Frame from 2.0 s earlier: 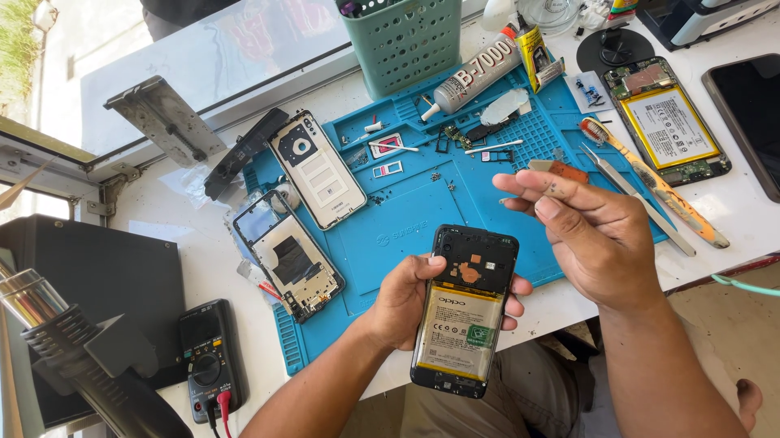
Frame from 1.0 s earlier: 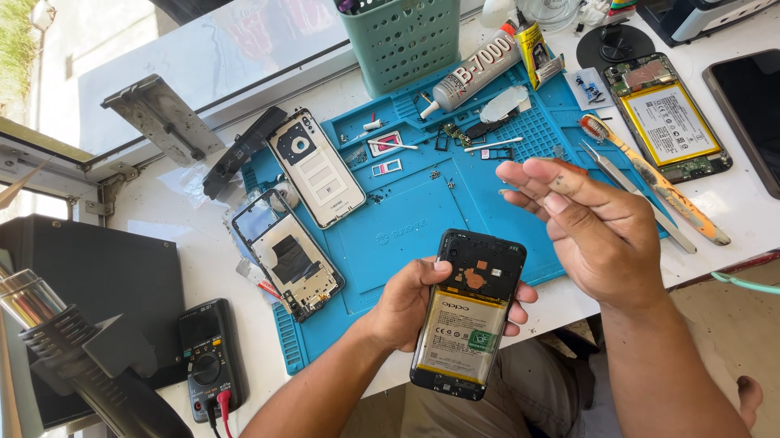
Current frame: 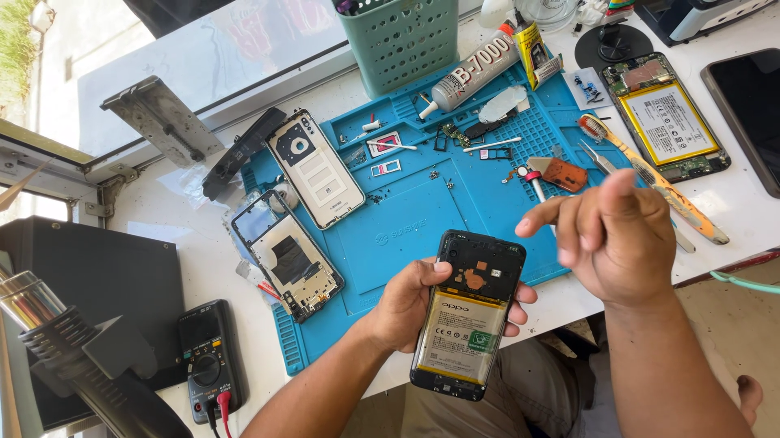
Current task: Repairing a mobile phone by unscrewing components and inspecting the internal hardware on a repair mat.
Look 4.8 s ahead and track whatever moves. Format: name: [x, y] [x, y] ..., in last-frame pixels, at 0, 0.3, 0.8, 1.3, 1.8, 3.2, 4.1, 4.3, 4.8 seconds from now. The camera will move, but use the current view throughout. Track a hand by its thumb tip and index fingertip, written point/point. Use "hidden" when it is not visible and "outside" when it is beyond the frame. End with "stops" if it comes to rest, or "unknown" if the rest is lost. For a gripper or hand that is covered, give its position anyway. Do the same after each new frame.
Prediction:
black motherboard cover: [481, 263] [480, 263] [480, 263] [481, 263] [481, 263] [475, 262] [481, 285] stops
left hand: [448, 266]/[518, 270] [448, 267]/[518, 268] [448, 266]/[518, 267] [448, 267]/[519, 267] [448, 268]/[519, 268] [446, 268]/[507, 283] [445, 295]/[512, 299] [446, 297]/[505, 307] [463, 333]/[513, 310]
right hand: [626, 176]/[585, 249] [548, 208]/[513, 214] [543, 213]/[513, 199] [556, 209]/[569, 254] [533, 230]/[508, 194] [486, 270]/[501, 198] [493, 302]/[508, 211] [495, 300]/[506, 211] [491, 292]/[512, 220]

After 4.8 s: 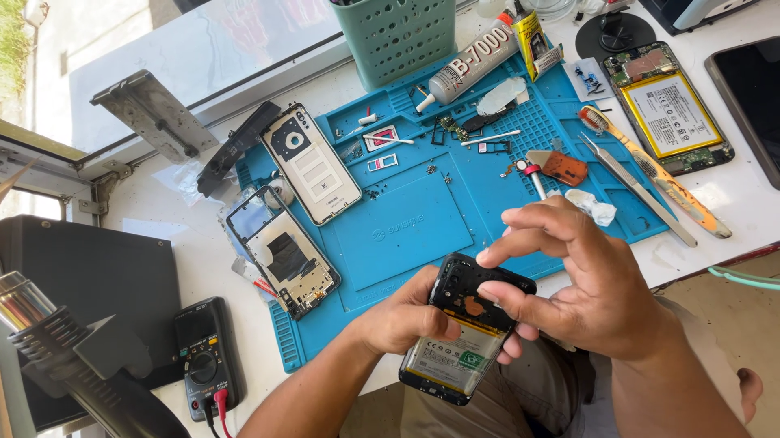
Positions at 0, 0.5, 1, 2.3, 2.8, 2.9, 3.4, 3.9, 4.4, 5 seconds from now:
opened Oppo phone with exposed battery: [466, 328] [465, 320] [466, 311] [421, 253] [451, 232] [454, 239] [459, 258] [463, 257] [471, 252] [472, 253]
silver screwdriver with red cap: [540, 190] [540, 190] [540, 190] [540, 190] [540, 190] [540, 190] [540, 190] [540, 190] [558, 215] [563, 204]
black motherboard cover: [479, 287] [475, 271] [469, 256] [387, 207] [400, 209] [402, 230] [407, 269] [415, 269] [422, 270] [425, 273]
left hand: [460, 332]/[511, 309] [455, 317]/[517, 280] [460, 285]/[506, 261] [388, 230]/[431, 194] [343, 205]/[413, 180] [345, 189]/[393, 175] [435, 320]/[431, 221] [424, 306]/[439, 222] [436, 308]/[436, 221] [444, 306]/[438, 228]
right hand: [489, 290]/[510, 217] [489, 273]/[511, 192] [479, 249]/[492, 195] [421, 332]/[464, 222] [483, 300]/[469, 203] [501, 296]/[470, 207] [512, 281]/[445, 222] [511, 266]/[448, 217] [553, 181]/[538, 162] [563, 202]/[558, 170]

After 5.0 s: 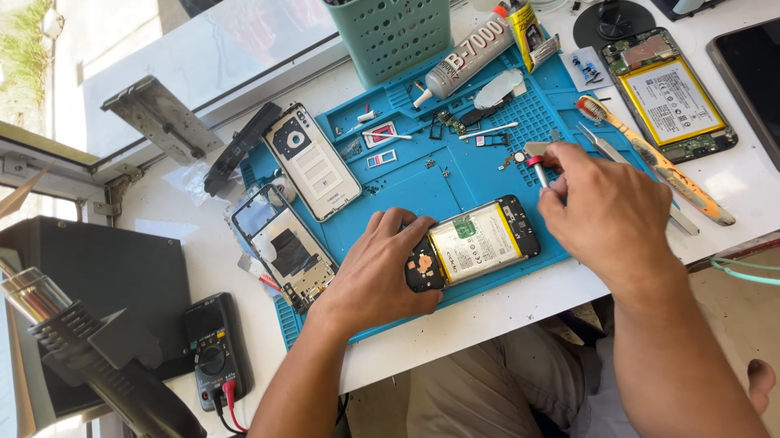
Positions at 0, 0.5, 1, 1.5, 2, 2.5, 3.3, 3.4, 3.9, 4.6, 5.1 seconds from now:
silver screwdriver with red cap: [547, 189] [578, 199] [579, 178] [558, 171] [495, 179] [495, 178] [484, 201] [481, 202] [486, 204] [497, 201] [498, 201]
left hand: [442, 296]/[436, 220] [447, 296]/[432, 208] [449, 293]/[431, 213] [451, 290]/[438, 216] [452, 251]/[435, 215] [446, 245]/[434, 214] [434, 232]/[430, 219] [435, 231]/[427, 223] [442, 240]/[432, 235] [441, 241]/[437, 234] [435, 236]/[436, 241]
right hand: [560, 191]/[555, 159] [574, 183]/[582, 115] [580, 159]/[611, 122] [558, 158]/[603, 124] [509, 183]/[515, 181] [509, 181]/[510, 176] [514, 179]/[526, 172] [512, 180]/[525, 171] [487, 198]/[521, 157] [495, 197]/[527, 154] [497, 195]/[528, 154]

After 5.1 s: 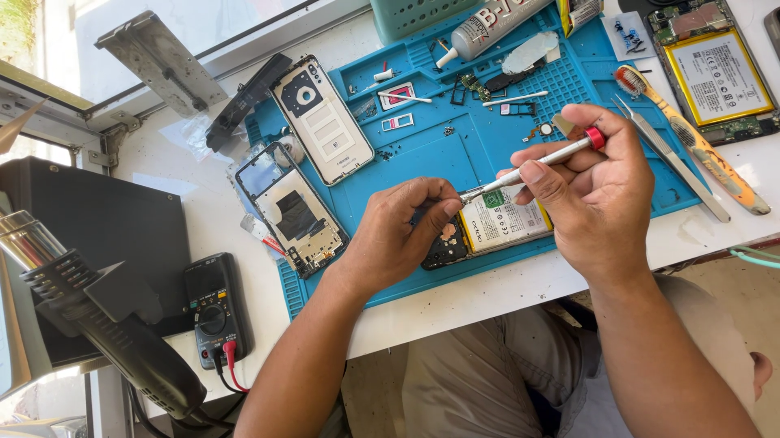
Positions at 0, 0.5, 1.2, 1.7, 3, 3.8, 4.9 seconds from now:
silver screwdriver with red cap: [531, 168] [534, 167] [533, 168] [555, 159] [570, 170] [561, 185] [561, 185]
left hand: [454, 204]/[453, 211] [448, 201]/[448, 207] [454, 208]/[452, 207] [447, 199]/[444, 190] [459, 268]/[460, 211] [454, 276]/[437, 198] [451, 276]/[437, 202]
right hand: [525, 164]/[563, 121] [528, 164]/[569, 121] [529, 163]/[567, 120] [564, 151]/[607, 101] [562, 173]/[584, 118] [483, 235]/[469, 193] [525, 183]/[515, 162]

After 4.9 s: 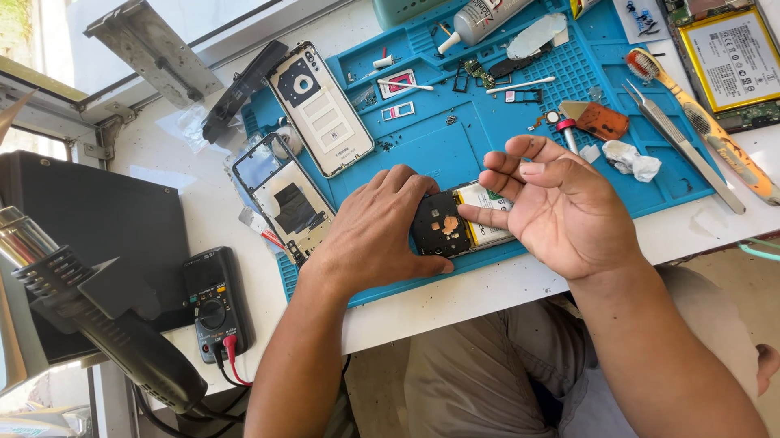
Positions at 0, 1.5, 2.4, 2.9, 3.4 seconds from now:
black motherboard cover: [441, 224] [395, 216] [388, 213] [398, 230] [391, 267]
small fingerprint sensor with flex cable: [548, 118] [548, 118] [536, 137] [490, 171] [438, 217]
left hand: [450, 270]/[436, 194] [424, 176]/[409, 210] [419, 174]/[401, 212] [431, 189]/[401, 219] [437, 229]/[433, 231]
right hand: [527, 175]/[517, 152] [578, 111]/[573, 104] [542, 123]/[551, 127] [509, 166]/[499, 167] [461, 224]/[448, 217]

